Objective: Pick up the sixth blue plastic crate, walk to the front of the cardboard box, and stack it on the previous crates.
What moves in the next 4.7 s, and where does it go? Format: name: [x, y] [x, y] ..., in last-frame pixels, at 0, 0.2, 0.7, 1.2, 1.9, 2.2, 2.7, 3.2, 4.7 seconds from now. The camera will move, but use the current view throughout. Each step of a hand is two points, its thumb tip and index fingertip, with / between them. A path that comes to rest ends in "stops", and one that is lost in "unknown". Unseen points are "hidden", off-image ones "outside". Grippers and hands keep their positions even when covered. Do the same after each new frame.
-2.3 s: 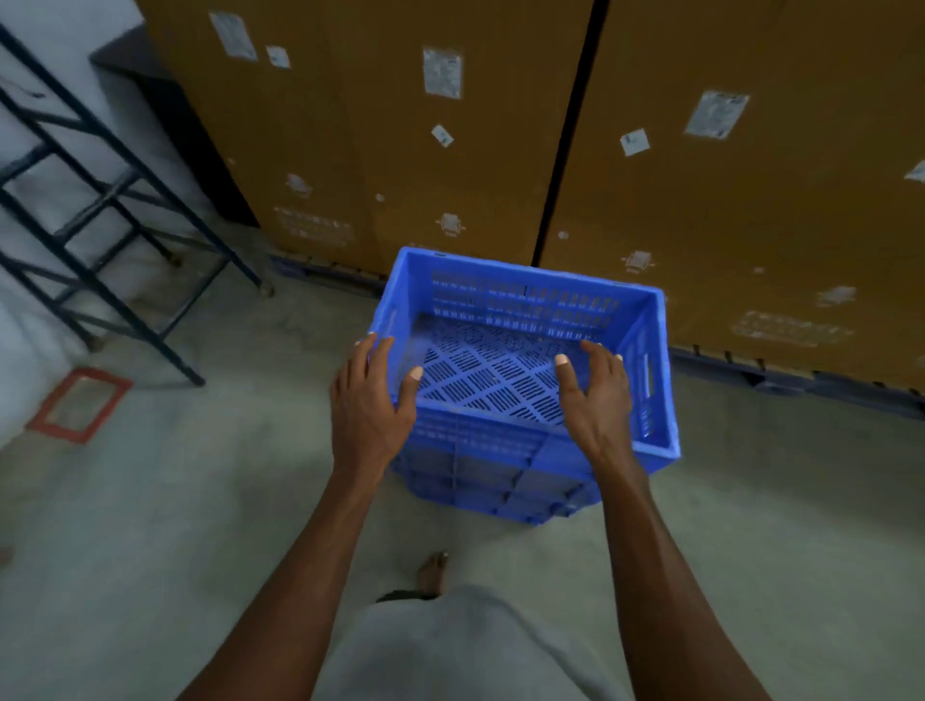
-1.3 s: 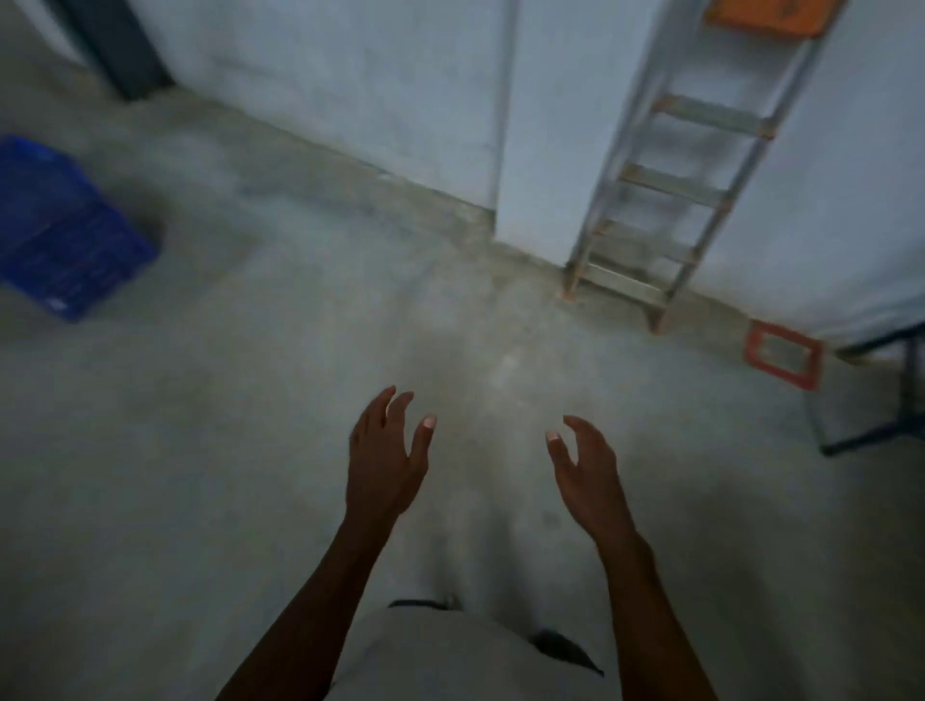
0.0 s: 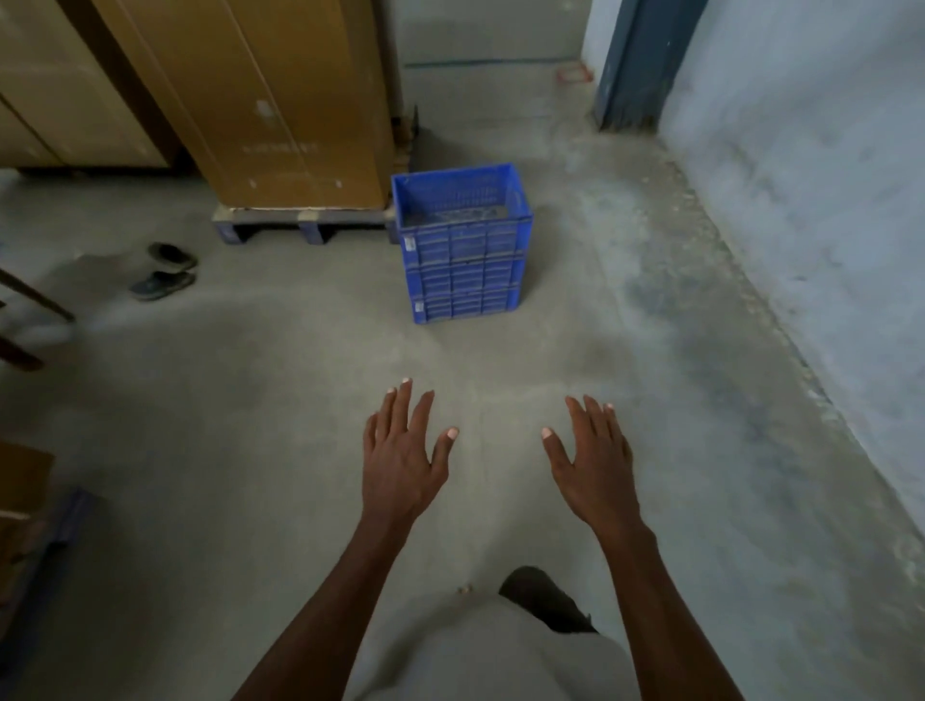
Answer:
blue plastic crate: [461, 212] [461, 212] [461, 212] [461, 212] [461, 212] [461, 211] [465, 169] [486, 113] [589, 323]
left hand: [447, 430]/[425, 397] [448, 335]/[430, 317] [441, 197]/[426, 201] [414, 152]/[401, 165] [404, 191]/[398, 202] [396, 190]/[405, 203] [391, 143]/[399, 156] [405, 66]/[410, 79] [710, 206]/[674, 210]
right hand: [552, 433]/[575, 400] [539, 342]/[558, 323] [511, 214]/[522, 208] [488, 144]/[502, 164] [512, 186]/[519, 198] [517, 179]/[511, 193] [528, 132]/[525, 146] [567, 74]/[564, 89] [567, 423]/[534, 404]

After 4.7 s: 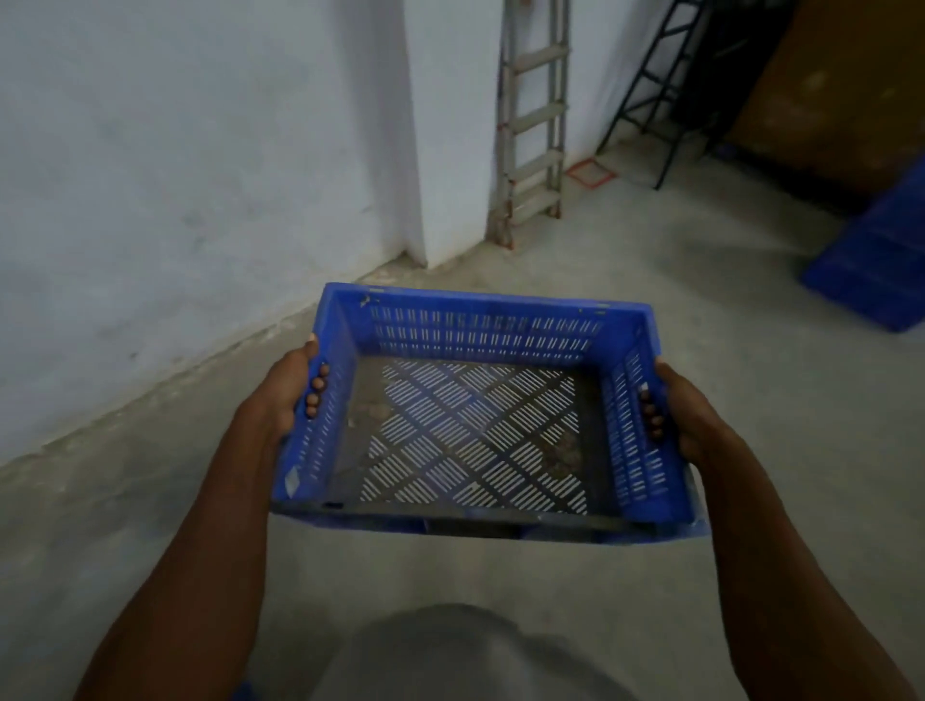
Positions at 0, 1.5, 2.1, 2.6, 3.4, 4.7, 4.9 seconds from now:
blue plastic crate: [486, 419] outside outside outside outside outside outside
left hand: [317, 334]/[324, 370] [882, 134]/[875, 160] outside outside outside outside outside
right hand: [654, 357]/[645, 397] outside outside outside outside outside outside

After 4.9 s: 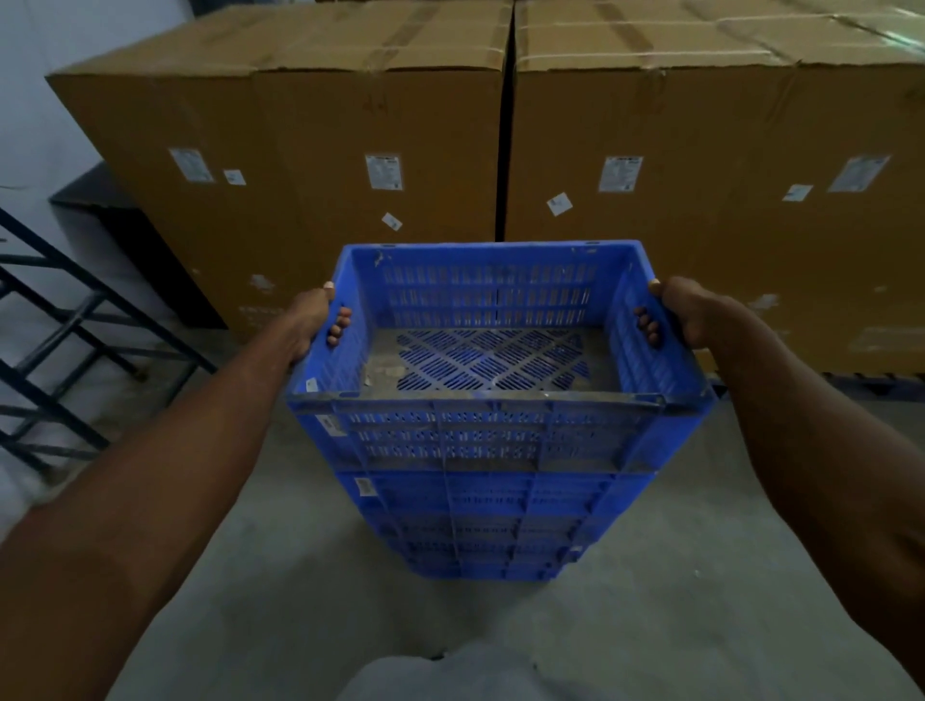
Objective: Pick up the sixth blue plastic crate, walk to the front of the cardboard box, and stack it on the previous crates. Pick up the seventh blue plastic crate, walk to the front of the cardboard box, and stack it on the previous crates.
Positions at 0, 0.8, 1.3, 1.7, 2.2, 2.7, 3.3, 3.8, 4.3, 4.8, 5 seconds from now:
left hand: [330, 282]/[349, 316] [366, 276]/[335, 256] [370, 325]/[345, 297] [195, 562]/[156, 545] unknown
right hand: [653, 285]/[639, 314] [613, 272]/[658, 264] [509, 301]/[537, 277] [291, 439]/[293, 390] outside unknown

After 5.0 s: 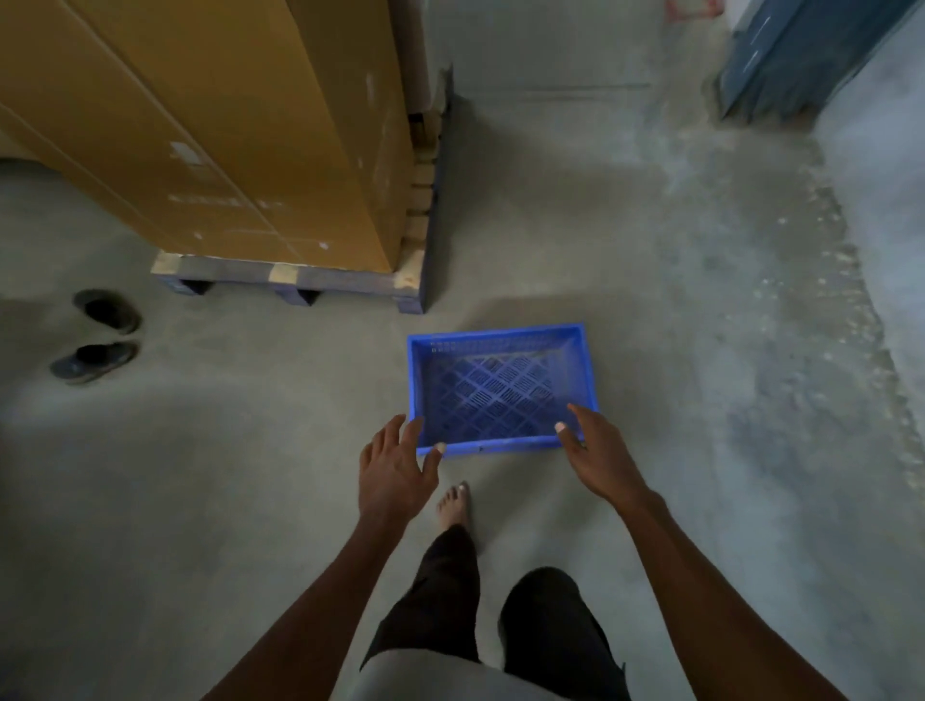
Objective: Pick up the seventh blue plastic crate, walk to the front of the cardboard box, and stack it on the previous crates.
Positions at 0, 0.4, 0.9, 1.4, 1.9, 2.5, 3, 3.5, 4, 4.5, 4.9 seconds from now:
blue plastic crate: [502, 387] [502, 387] [503, 390] [517, 379] [562, 346] [768, 373] [884, 524] outside outside outside hidden
left hand: [437, 446]/[419, 425] [434, 396]/[415, 384] [410, 362]/[422, 383] [414, 344]/[424, 367] [413, 262]/[422, 304] [632, 179]/[614, 241] [918, 236]/[845, 278] outside outside unknown
right hand: [552, 424]/[569, 417] [575, 387]/[588, 385] [592, 350]/[576, 370] [612, 336]/[603, 364] [744, 295]/[724, 338] outside outside outside unknown

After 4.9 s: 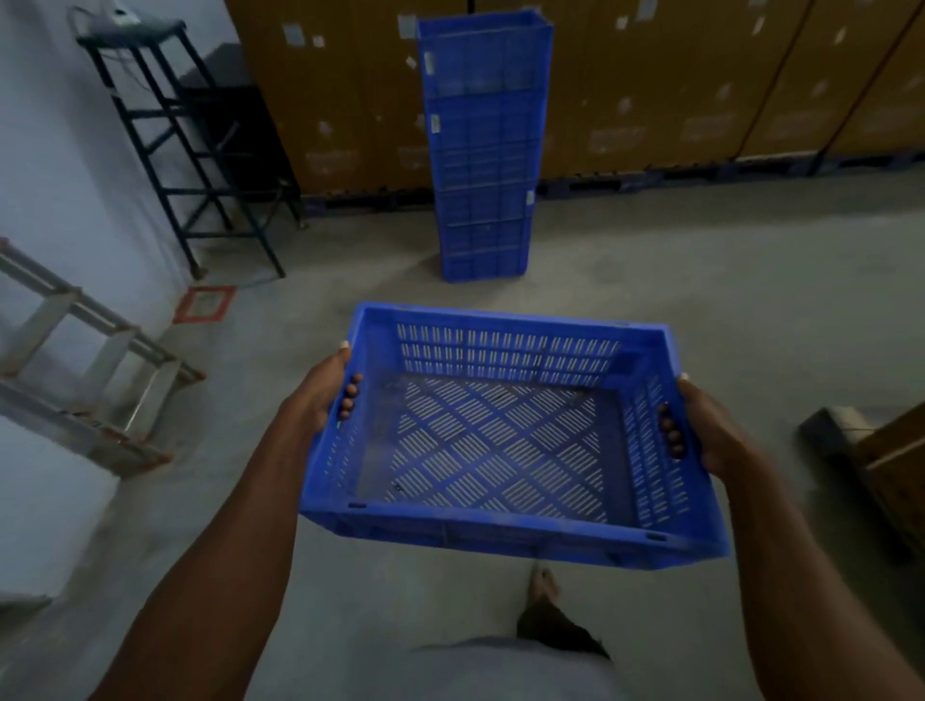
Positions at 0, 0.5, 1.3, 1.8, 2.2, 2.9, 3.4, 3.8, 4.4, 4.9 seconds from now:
blue plastic crate: [513, 437] [523, 272] [503, 49] outside outside outside outside outside outside outside
left hand: [348, 342]/[357, 383] [398, 206]/[411, 235] outside/[418, 18] outside outside outside outside outside outside outside
right hand: [678, 373]/[664, 416] [633, 207]/[630, 224] outside/[583, 8] outside outside outside outside outside outside outside

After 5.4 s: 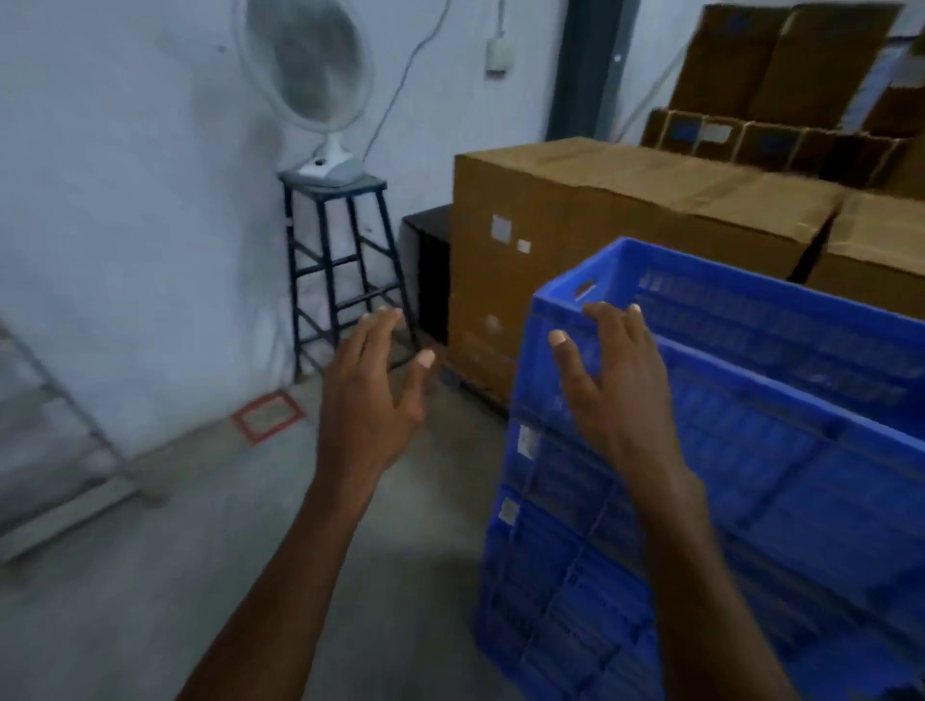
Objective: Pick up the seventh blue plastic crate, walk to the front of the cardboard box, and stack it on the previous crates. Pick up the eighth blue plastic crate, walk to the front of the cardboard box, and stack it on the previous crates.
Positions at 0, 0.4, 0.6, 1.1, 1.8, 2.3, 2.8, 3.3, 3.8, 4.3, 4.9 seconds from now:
left hand: [422, 351]/[397, 317] outside outside unknown
right hand: [562, 334]/[586, 309] [200, 639]/[224, 581] outside unknown

